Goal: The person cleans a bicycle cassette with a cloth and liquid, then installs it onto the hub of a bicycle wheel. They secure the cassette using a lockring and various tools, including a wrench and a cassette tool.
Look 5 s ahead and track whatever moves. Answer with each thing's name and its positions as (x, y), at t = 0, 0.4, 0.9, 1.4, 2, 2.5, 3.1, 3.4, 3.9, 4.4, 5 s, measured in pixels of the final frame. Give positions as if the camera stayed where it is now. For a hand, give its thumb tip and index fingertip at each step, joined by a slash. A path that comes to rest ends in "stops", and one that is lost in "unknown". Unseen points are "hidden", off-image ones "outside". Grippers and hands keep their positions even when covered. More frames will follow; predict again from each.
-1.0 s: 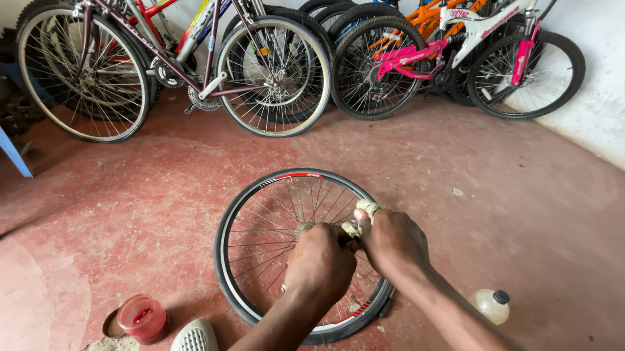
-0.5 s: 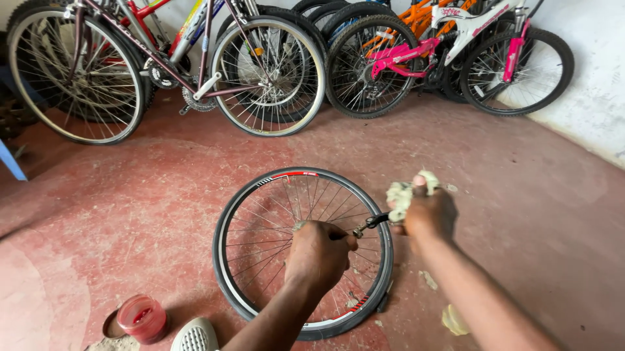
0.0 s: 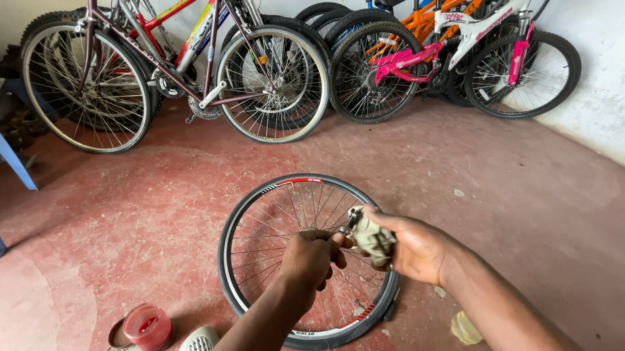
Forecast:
dirty cream cloth rag: (372, 239) (376, 218) (386, 250) (388, 235) (377, 227) (393, 242) (361, 222) (364, 218) (365, 217) (364, 225) (373, 238)
quick-release skewer rod: (345, 231) (350, 233) (332, 235) (329, 228) (371, 269) (342, 256) (344, 255) (345, 255) (328, 289) (336, 269) (346, 231)
left hand: (337, 235)/(349, 246) (346, 238)/(353, 245) (316, 216)/(322, 216) (302, 228)/(308, 223) (343, 242)/(347, 240) (351, 230)/(360, 236) (345, 239)/(351, 241) (348, 232)/(354, 241) (340, 241)/(347, 237) (348, 234)/(357, 240) (346, 241)/(342, 238)
right hand: (368, 211)/(355, 228) (366, 213)/(364, 219) (377, 250)/(373, 240) (360, 231)/(360, 221) (370, 233)/(349, 224) (372, 214)/(380, 214) (362, 216)/(356, 220) (357, 215)/(364, 230) (364, 224)/(360, 228) (371, 219)/(357, 226) (369, 222)/(360, 232)

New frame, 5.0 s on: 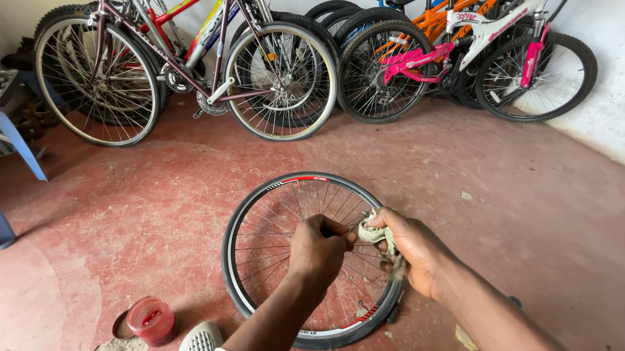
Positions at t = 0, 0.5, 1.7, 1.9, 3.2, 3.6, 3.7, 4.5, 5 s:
dirty cream cloth rag: (379, 237) (382, 220) hidden hidden hidden hidden hidden hidden hidden
quick-release skewer rod: (352, 229) (351, 234) (348, 273) (359, 260) (360, 217) (355, 229) (362, 229) (354, 218) (354, 233)
left hand: (351, 240)/(348, 236) (353, 228)/(353, 235) (351, 238)/(351, 233) (348, 231)/(346, 222) (313, 192)/(324, 186) (311, 189)/(319, 204) (309, 182)/(322, 189) (308, 185)/(314, 187) (287, 208)/(299, 200)
right hand: (375, 220)/(366, 230) (368, 230)/(366, 229) (475, 285)/(510, 327) (415, 272)/(409, 286) (391, 218)/(392, 233) (384, 229)/(385, 243) (387, 228)/(389, 243) (387, 228)/(387, 242) (385, 237)/(384, 248)

